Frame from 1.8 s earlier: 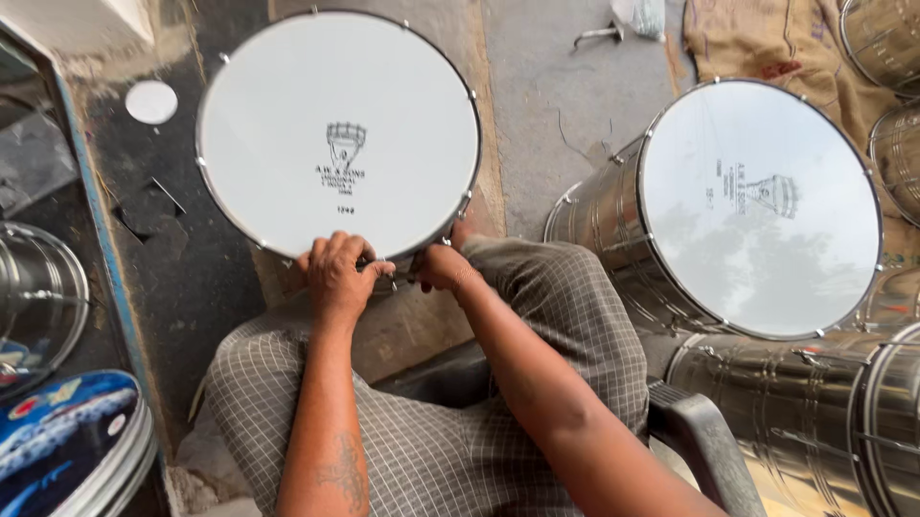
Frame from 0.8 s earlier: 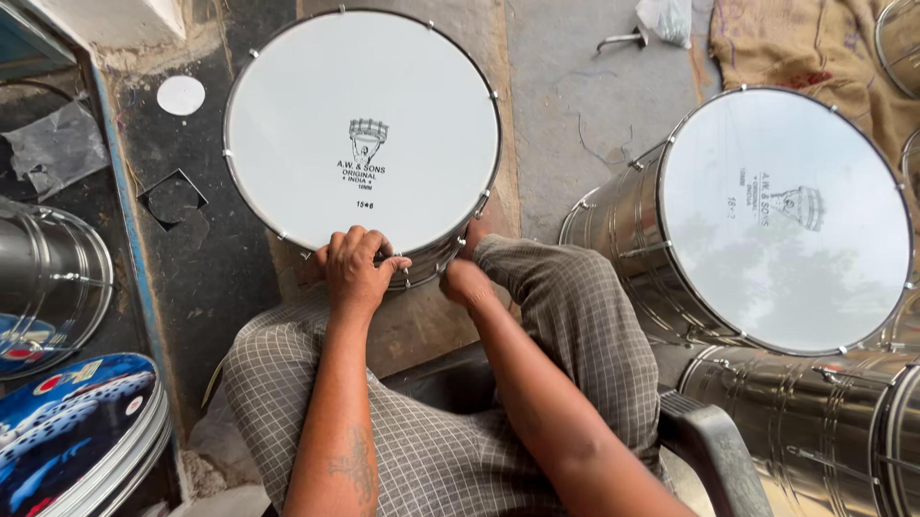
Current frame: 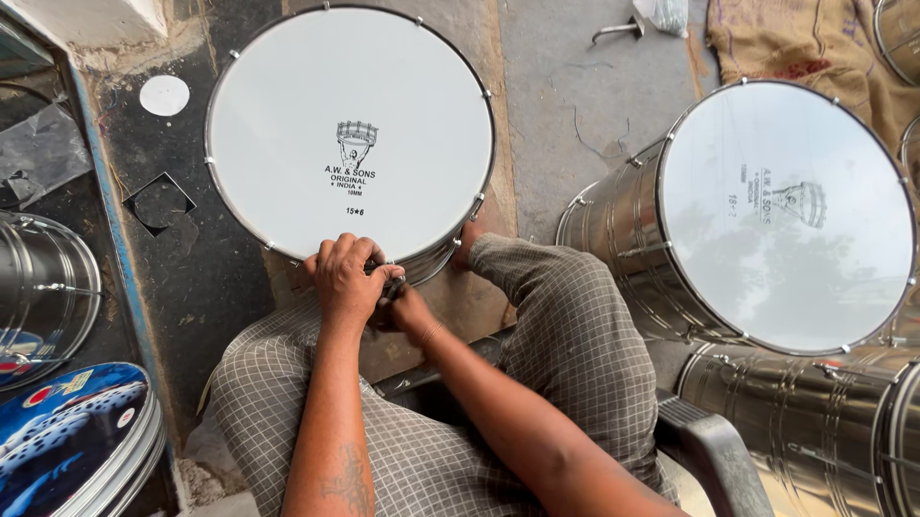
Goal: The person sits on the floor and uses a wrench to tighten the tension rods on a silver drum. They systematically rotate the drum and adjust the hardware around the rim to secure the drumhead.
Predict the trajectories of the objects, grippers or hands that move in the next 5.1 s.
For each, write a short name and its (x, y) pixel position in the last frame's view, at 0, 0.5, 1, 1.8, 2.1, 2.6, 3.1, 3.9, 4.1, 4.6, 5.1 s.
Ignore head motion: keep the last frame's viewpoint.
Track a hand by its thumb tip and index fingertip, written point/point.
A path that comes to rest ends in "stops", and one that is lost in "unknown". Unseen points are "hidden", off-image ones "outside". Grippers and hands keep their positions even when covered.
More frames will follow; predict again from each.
small metal wrench: (390, 290) (414, 293) (392, 287) (392, 297) (392, 287) (404, 299) (396, 287) (392, 289) (397, 284) (412, 291) (394, 292)
right hand: (374, 306)/(373, 298) (413, 318)/(416, 314) (374, 296)/(376, 283) (383, 314)/(378, 311) (371, 295)/(371, 291) (405, 316)/(407, 318) (381, 294)/(372, 288) (372, 304)/(374, 295) (370, 294)/(368, 288) (411, 308)/(412, 312) (374, 309)/(376, 300)

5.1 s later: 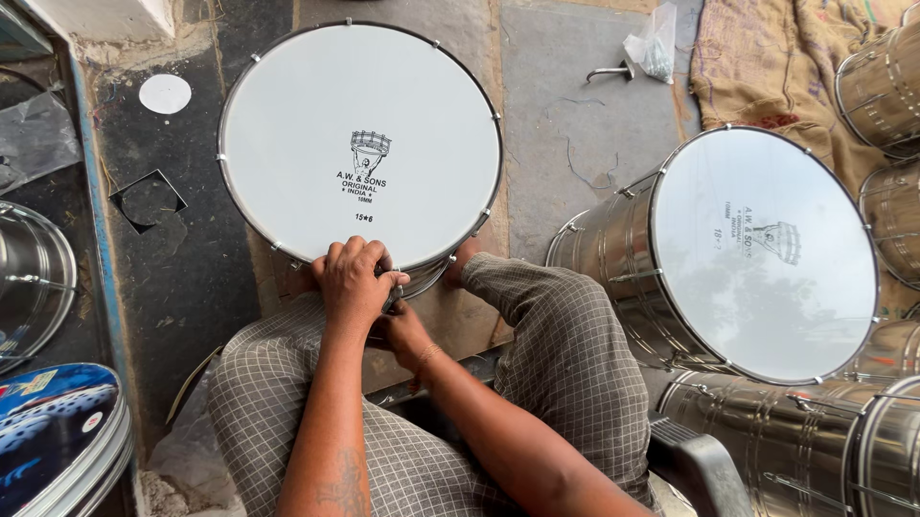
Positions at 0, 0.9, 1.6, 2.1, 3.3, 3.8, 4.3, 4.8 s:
small metal wrench: (392, 300) (405, 312) (416, 295) (401, 311) (421, 309) (390, 291) (405, 291) (389, 293)
left hand: (408, 277)/(382, 269) (408, 278)/(381, 266) (338, 259)/(332, 267) (342, 256)/(342, 264) (336, 245)/(338, 259) (407, 274)/(379, 259) stops
right hand: (371, 315)/(374, 307) (402, 323)/(402, 324) (410, 297)/(409, 293) (395, 323)/(394, 320) (422, 326)/(430, 332) (365, 297)/(364, 291) (417, 297)/(422, 307) (371, 306)/(370, 298)

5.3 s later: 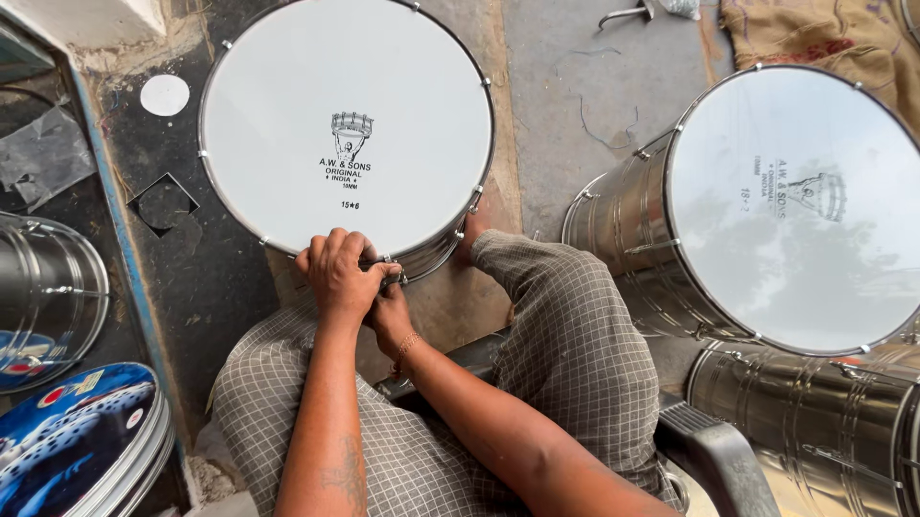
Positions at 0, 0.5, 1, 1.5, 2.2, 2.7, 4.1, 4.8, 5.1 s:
small metal wrench: (390, 281) (393, 286) (408, 275) (439, 258) (459, 258) (406, 301) (390, 284) (394, 295) (391, 280)
left hand: (399, 265)/(368, 261) (400, 264)/(368, 257) (399, 264)/(369, 257) (425, 259)/(388, 246) (388, 285)/(299, 224) (386, 268)/(354, 254) (401, 268)/(368, 257) stops
right hand: (364, 287)/(366, 279) (379, 294)/(384, 293) (418, 283)/(425, 284) (457, 222)/(452, 231) (476, 223)/(471, 230) (401, 317)/(398, 311) (364, 290)/(364, 283) (392, 308)/(389, 304) (379, 282)/(373, 279)

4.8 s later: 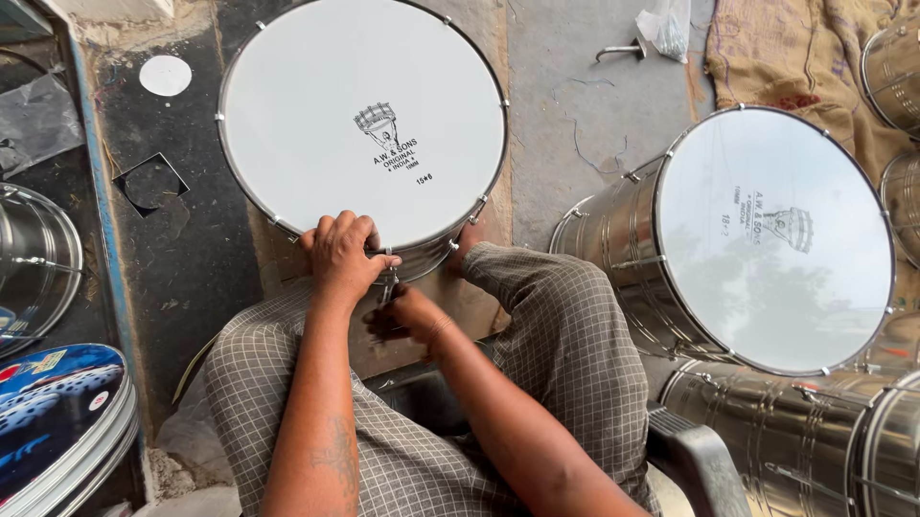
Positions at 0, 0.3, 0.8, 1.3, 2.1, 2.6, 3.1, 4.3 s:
small metal wrench: (387, 292) (386, 276) (393, 285) (403, 322) (385, 286) (401, 273) (393, 290) (386, 281)
right hand: (384, 305)/(381, 301) (374, 277)/(368, 275) (384, 303)/(381, 306) (396, 290)/(394, 299) (373, 298)/(373, 293) (416, 287)/(408, 282) (382, 309)/(381, 302) (357, 279)/(357, 274)

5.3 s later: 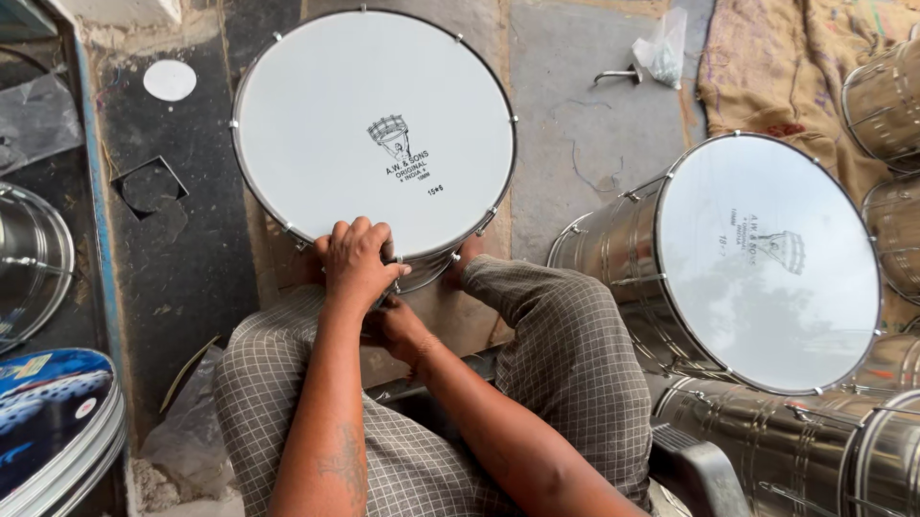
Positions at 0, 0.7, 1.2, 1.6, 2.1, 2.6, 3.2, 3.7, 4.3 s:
small metal wrench: (384, 300) (418, 296) (387, 299) (405, 292) (390, 298) (401, 300) (390, 297) (405, 287) (391, 300)
right hand: (362, 311)/(360, 302) (413, 304)/(406, 306) (360, 297)/(364, 282) (411, 298)/(411, 303) (373, 306)/(368, 301) (403, 308)/(394, 292) (375, 332)/(363, 311) (411, 295)/(411, 297) (365, 301)/(362, 297)

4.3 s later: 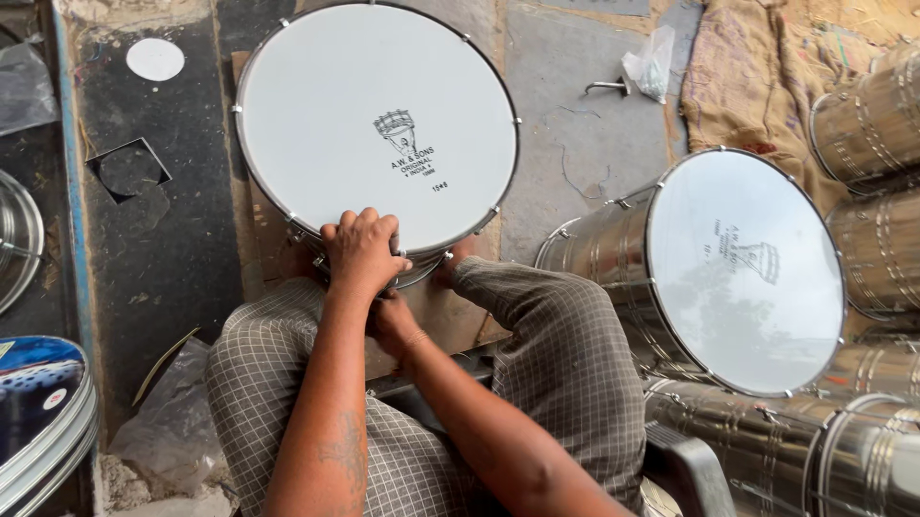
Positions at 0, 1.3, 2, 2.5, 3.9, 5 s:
right hand: (362, 291)/(358, 288) (356, 277)/(355, 268) (401, 305)/(405, 296) (368, 296)/(358, 290) (359, 272)/(351, 260) (365, 303)/(361, 301)

